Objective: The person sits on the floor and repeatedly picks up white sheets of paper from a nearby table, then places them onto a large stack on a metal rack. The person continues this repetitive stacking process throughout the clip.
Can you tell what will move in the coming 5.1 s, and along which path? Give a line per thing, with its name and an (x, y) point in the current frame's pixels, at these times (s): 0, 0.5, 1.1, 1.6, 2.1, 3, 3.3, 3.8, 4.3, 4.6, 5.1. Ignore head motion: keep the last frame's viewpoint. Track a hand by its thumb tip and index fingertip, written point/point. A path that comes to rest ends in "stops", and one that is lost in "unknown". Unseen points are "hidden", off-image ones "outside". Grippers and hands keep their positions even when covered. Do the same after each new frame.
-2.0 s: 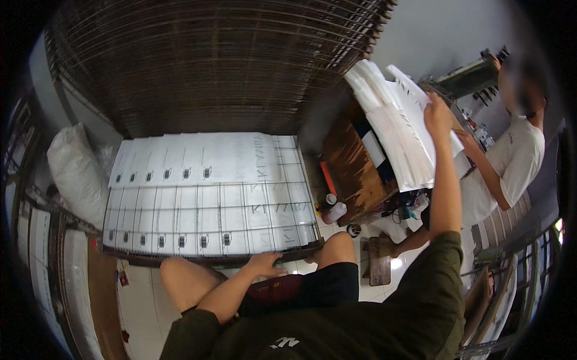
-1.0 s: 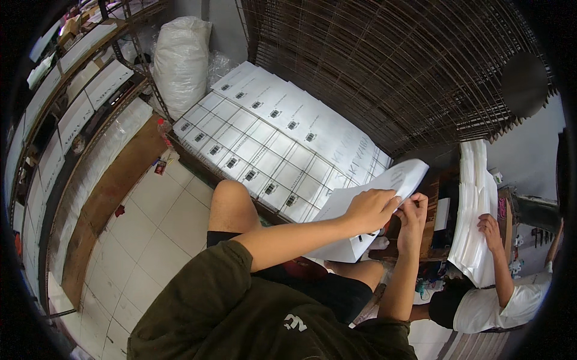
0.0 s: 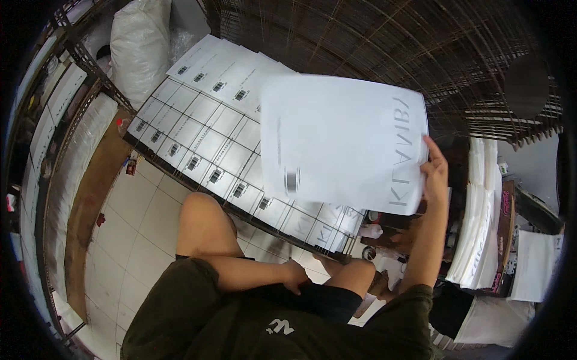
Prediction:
left hand: (297, 294)/(300, 283) (298, 296)/(304, 287) (296, 297)/(295, 285) (296, 296)/(295, 284) (295, 291)/(297, 278) (189, 265)/(184, 259) (168, 338)/(165, 332) (166, 338)/(163, 332) (163, 343)/(160, 336) stops
right hand: (422, 171)/(422, 141) (375, 166)/(380, 154) (375, 162)/(379, 150) (379, 168)/(387, 158) (366, 288)/(374, 280) (324, 331)/(327, 323) (319, 333)/(321, 326) (318, 340)/(320, 333) (316, 348)/(318, 340) (314, 351)/(316, 342) (311, 357)/(313, 347)

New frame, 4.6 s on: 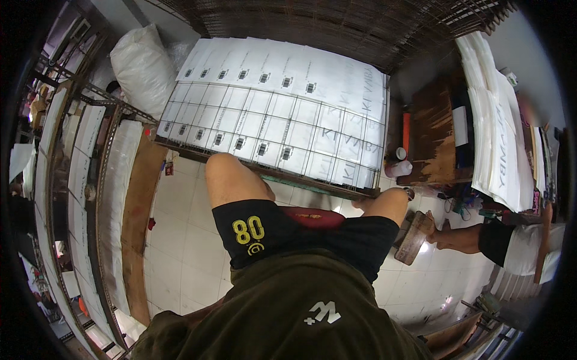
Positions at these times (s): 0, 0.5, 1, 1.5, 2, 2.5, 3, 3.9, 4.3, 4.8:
left hand: (209, 311)/(207, 305) (213, 310)/(211, 303) (236, 307)/(237, 298) (299, 241)/(305, 211) (319, 210)/(323, 186) (325, 201)/(327, 183) (319, 201)/(318, 182) (315, 198)/(313, 179) (315, 195)/(313, 177) (319, 204)/(320, 187)
right hand: (360, 296)/(362, 287) (357, 302)/(359, 293) (368, 305)/(363, 293) (366, 237)/(369, 227) (362, 226)/(365, 221) (364, 227)/(368, 223) (361, 228)/(365, 224) (437, 210)/(441, 207) (534, 160)/(528, 162) (530, 105)/(537, 113)

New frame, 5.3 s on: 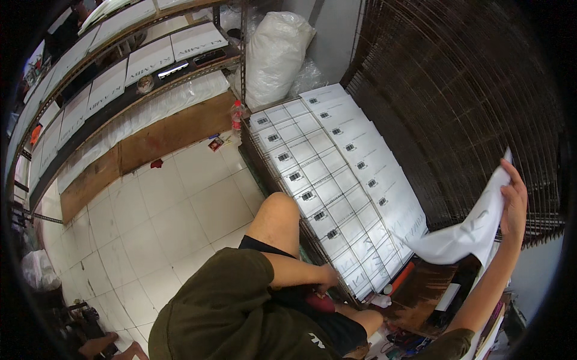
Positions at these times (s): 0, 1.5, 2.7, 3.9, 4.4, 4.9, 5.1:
white printed KLAMBY sheet: (467, 229) (295, 137) (297, 145) stops
white printed KLAMBY sheet: hidden hidden hidden hidden (474, 326) (485, 318) (496, 331)
left hand: (320, 296)/(326, 286) (352, 303)/(357, 293) (352, 305)/(358, 296) (334, 303)/(344, 294) (323, 299)/(333, 288) (324, 290)/(332, 277) (327, 290)/(335, 277)
right hand: (506, 196)/(505, 166) (317, 168)/(328, 159) (322, 176)/(333, 163) (353, 200)/(365, 189) (473, 321)/(484, 320) (487, 326)/(488, 327) unknown

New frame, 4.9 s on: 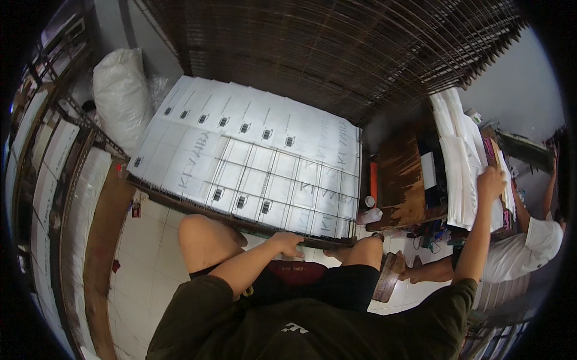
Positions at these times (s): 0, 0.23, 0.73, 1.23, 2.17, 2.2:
white printed KLAMBY sheet: (478, 166) (501, 170) (435, 147) (218, 149) (199, 164) (199, 163)
left hand: (301, 258)/(300, 240) (304, 256)/(302, 238) (302, 262)/(294, 250) (302, 268)/(295, 263) (328, 249)/(330, 235) (328, 249)/(331, 235)
right hand: (487, 173)/(488, 172) (533, 156)/(534, 153) (473, 83)/(459, 62) (269, 106)/(221, 74) (238, 181)/(241, 159) (237, 181)/(242, 159)

